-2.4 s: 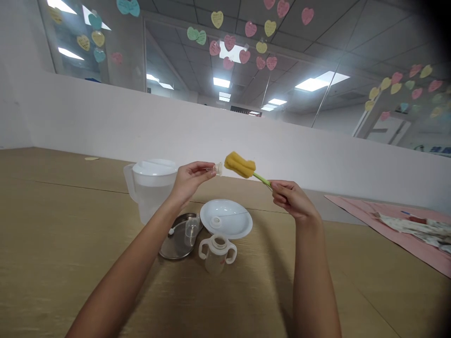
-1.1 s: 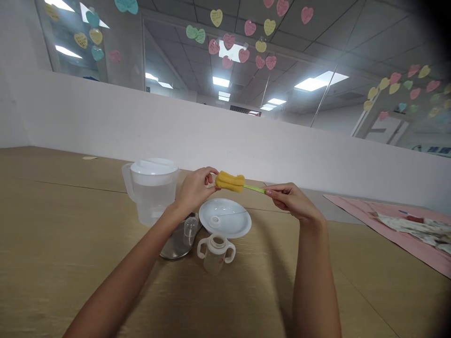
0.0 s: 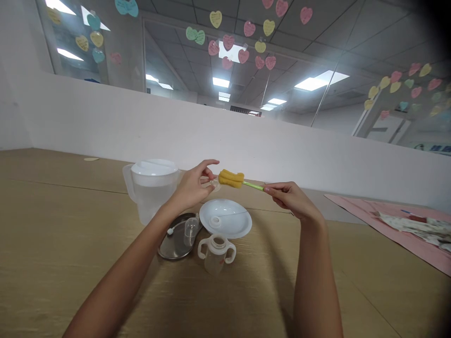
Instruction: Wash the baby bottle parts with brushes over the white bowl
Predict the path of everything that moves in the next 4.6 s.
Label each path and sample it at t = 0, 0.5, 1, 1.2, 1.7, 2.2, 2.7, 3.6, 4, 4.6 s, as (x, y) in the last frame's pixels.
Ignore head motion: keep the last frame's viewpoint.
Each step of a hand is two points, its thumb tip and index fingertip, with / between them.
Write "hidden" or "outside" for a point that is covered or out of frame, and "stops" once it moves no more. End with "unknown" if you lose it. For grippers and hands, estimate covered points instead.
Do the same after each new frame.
yellow sponge brush with green handle: (242, 181) (237, 203) (238, 208) (238, 210) (240, 210) (239, 201) (247, 190) (248, 186) stops
clear silicone nipple: (214, 184) (186, 231) (186, 236) stops
white bottle collar ring: (216, 222) (216, 222) (216, 222) (216, 222) (219, 209) (221, 198) (225, 191) (224, 186) (221, 181) (222, 182)
left hand: (214, 185)/(220, 167) (191, 227)/(186, 221) (190, 233)/(188, 229) (191, 229)/(190, 227) (217, 222)/(212, 223) (219, 204)/(222, 192) (227, 199)/(228, 185) (225, 194)/(227, 179) (223, 190)/(225, 173) (224, 190)/(226, 174)
right hand: (265, 188)/(260, 192) (254, 203)/(253, 207) (253, 207)/(252, 210) (253, 208)/(251, 212) (255, 208)/(253, 212) (258, 202)/(258, 206) (271, 193)/(266, 196) (273, 190)/(268, 192) (269, 191)/(265, 194) (272, 190)/(265, 190)

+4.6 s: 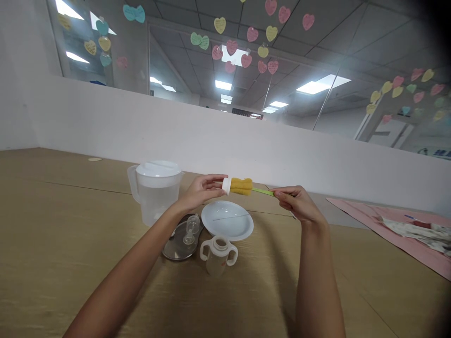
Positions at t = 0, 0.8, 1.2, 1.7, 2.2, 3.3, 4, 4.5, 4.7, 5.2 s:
yellow sponge brush with green handle: (250, 189) (252, 190) (249, 193) (250, 190) (251, 192) (254, 184) (253, 183) (255, 181) (260, 175) (256, 183)
white bottle collar ring: (226, 185) (229, 186) (228, 186) (230, 188) (232, 188) (192, 229) (187, 240) stops
clear baby bottle with white handles: (218, 255) (218, 255) (218, 255) (218, 255) (218, 255) (218, 255) (218, 255) (234, 260) (243, 211) (218, 186)
left hand: (227, 193)/(229, 177) (229, 193)/(230, 177) (229, 194)/(230, 177) (230, 196)/(232, 179) (231, 196)/(234, 178) (202, 229)/(197, 223) (224, 229)/(219, 223) (236, 264)/(249, 237) (238, 213)/(242, 188) (228, 196)/(221, 172)
right hand: (274, 193)/(267, 193) (276, 195)/(269, 196) (272, 198)/(265, 199) (274, 194)/(268, 196) (273, 196)/(267, 198) (276, 192)/(269, 192) (276, 191)/(269, 192) (277, 189)/(270, 191) (283, 185)/(274, 187) (278, 190)/(270, 191)

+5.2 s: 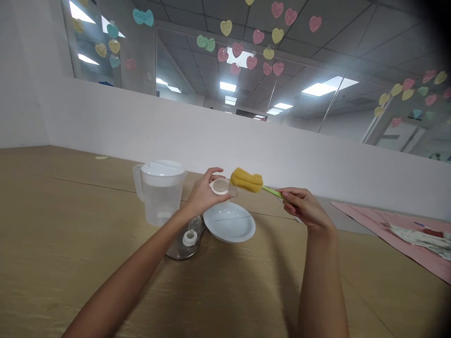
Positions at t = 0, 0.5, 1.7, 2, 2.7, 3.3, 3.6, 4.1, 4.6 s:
yellow sponge brush with green handle: (259, 185) (242, 198) (235, 190) (238, 199) (246, 194) (244, 194) (242, 193) (244, 199) (242, 193)
clear baby bottle with white handles: (221, 187) (214, 196) (223, 195) (223, 197) (228, 198) (228, 201) (228, 200) (229, 203) (227, 200)
left hand: (231, 196)/(224, 172) (222, 202)/(231, 185) (229, 200)/(233, 176) (233, 206)/(238, 175) (238, 212)/(239, 182) (232, 209)/(236, 187) (232, 211)/(237, 188) (234, 215)/(236, 191) (229, 212)/(235, 191)
right hand: (281, 192)/(273, 193) (268, 200)/(264, 203) (240, 195)/(236, 184) (228, 202)/(229, 190) (235, 197)/(237, 189) (257, 175)/(252, 188) (257, 175)/(253, 186) (256, 179)/(251, 192) (252, 180)/(245, 188)

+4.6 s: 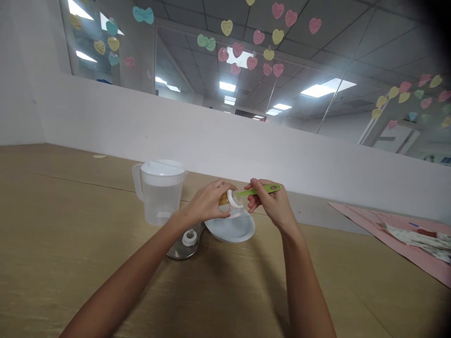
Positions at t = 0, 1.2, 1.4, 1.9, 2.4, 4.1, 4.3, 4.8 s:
yellow sponge brush with green handle: (242, 193) (241, 195) (240, 193) (242, 195) (245, 197) (259, 211) (256, 212) (250, 213)
clear baby bottle with white handles: (228, 200) (225, 201) (225, 200) (225, 202) (225, 203) (238, 209) (247, 214) (266, 265)
left hand: (230, 212)/(235, 191) (227, 213)/(234, 192) (227, 213)/(234, 190) (229, 216)/(235, 192) (225, 216)/(234, 194) (242, 223)/(247, 191) (255, 232)/(253, 188) (269, 284)/(284, 240)
right hand: (253, 180)/(246, 188) (255, 179)/(249, 190) (256, 177)/(249, 187) (262, 177)/(255, 190) (265, 177)/(258, 190) (263, 208)/(260, 208) (263, 217)/(262, 218) (261, 238)/(258, 236)

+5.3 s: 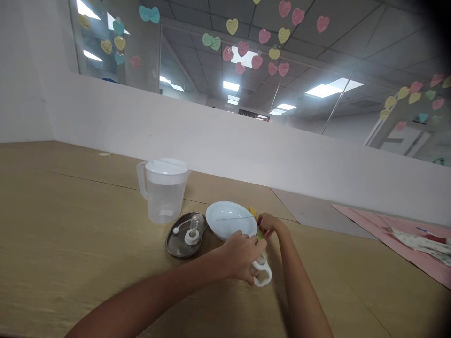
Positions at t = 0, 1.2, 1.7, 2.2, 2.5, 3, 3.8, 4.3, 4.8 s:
yellow sponge brush with green handle: (256, 222) (258, 233) stops
clear baby bottle with white handles: (256, 267) (241, 261) stops
clear straw with disc and white weight: (183, 223) hidden hidden (197, 205) (219, 193) (230, 198) (237, 199) (236, 202) (239, 202)
thin wire straw brush: (236, 218) (234, 211) (232, 209) (236, 210) (239, 196) (249, 196) (277, 194) (259, 199) (251, 202)
left hand: (260, 286)/(261, 252) (196, 215)/(197, 217) unknown
right hand: (262, 233)/(257, 231) (247, 210)/(246, 209) (236, 204)/(234, 207) (233, 204)/(234, 214) (239, 190)/(237, 199) (236, 190)/(232, 190) (260, 176)/(254, 203) (267, 177)/(255, 194) (263, 182)/(255, 202)

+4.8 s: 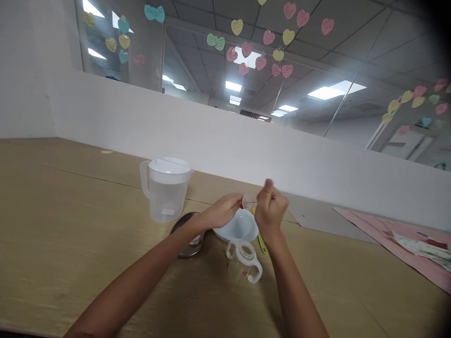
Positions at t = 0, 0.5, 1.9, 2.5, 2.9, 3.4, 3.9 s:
thin wire straw brush: (254, 203) (249, 194) (249, 190) (249, 189) (256, 190) (248, 187) (254, 185)
right hand: (267, 183)/(258, 203) (258, 182)/(247, 190) (250, 192)/(246, 192) (251, 190)/(248, 192) (259, 183)/(257, 185) (251, 189)/(248, 190) (253, 188)/(250, 193)

